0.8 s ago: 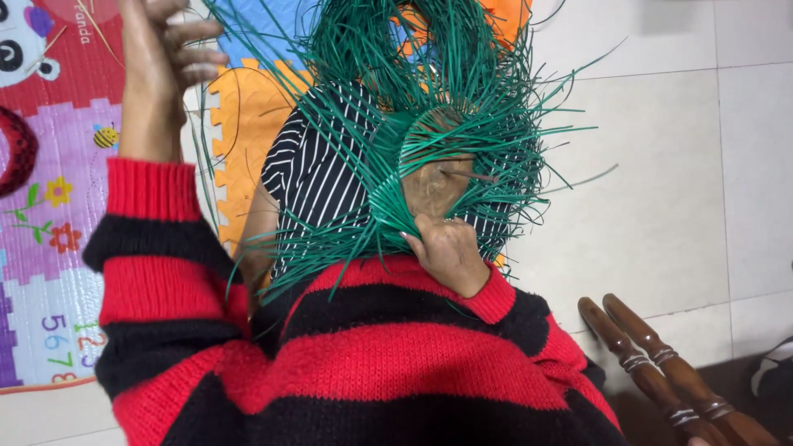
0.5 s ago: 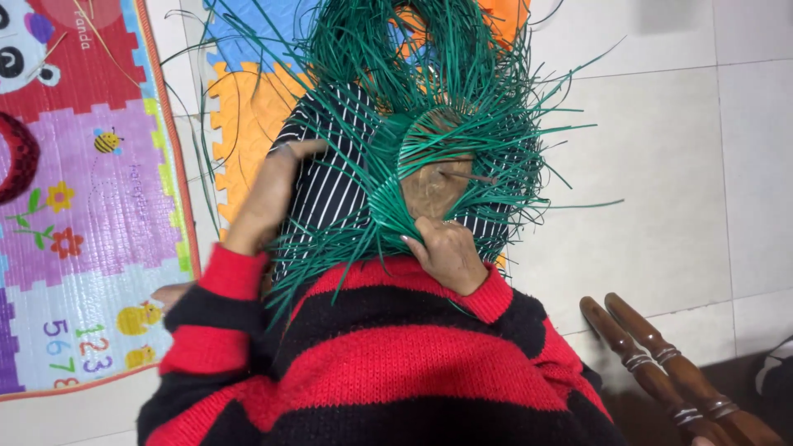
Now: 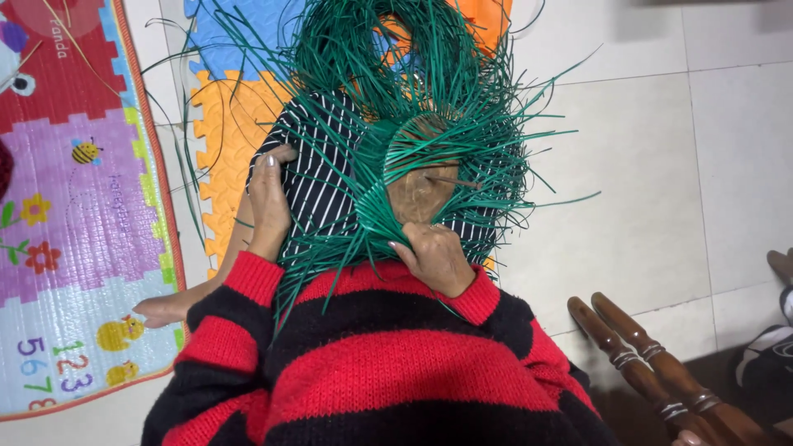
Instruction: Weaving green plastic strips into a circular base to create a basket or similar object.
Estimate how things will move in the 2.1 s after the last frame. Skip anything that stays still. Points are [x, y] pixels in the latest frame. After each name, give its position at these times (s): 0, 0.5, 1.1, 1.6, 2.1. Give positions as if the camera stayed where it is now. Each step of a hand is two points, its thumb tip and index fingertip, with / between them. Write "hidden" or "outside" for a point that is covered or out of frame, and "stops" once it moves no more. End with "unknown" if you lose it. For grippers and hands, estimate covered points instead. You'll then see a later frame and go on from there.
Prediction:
left hand: [268, 160]/[298, 158] [281, 160]/[297, 163] [285, 161]/[296, 164] [277, 160]/[287, 162] [323, 203]/[329, 205]
right hand: [391, 244]/[409, 244] [392, 244]/[410, 244] [394, 244]/[410, 244] [395, 246]/[412, 245] [424, 238]/[430, 220]

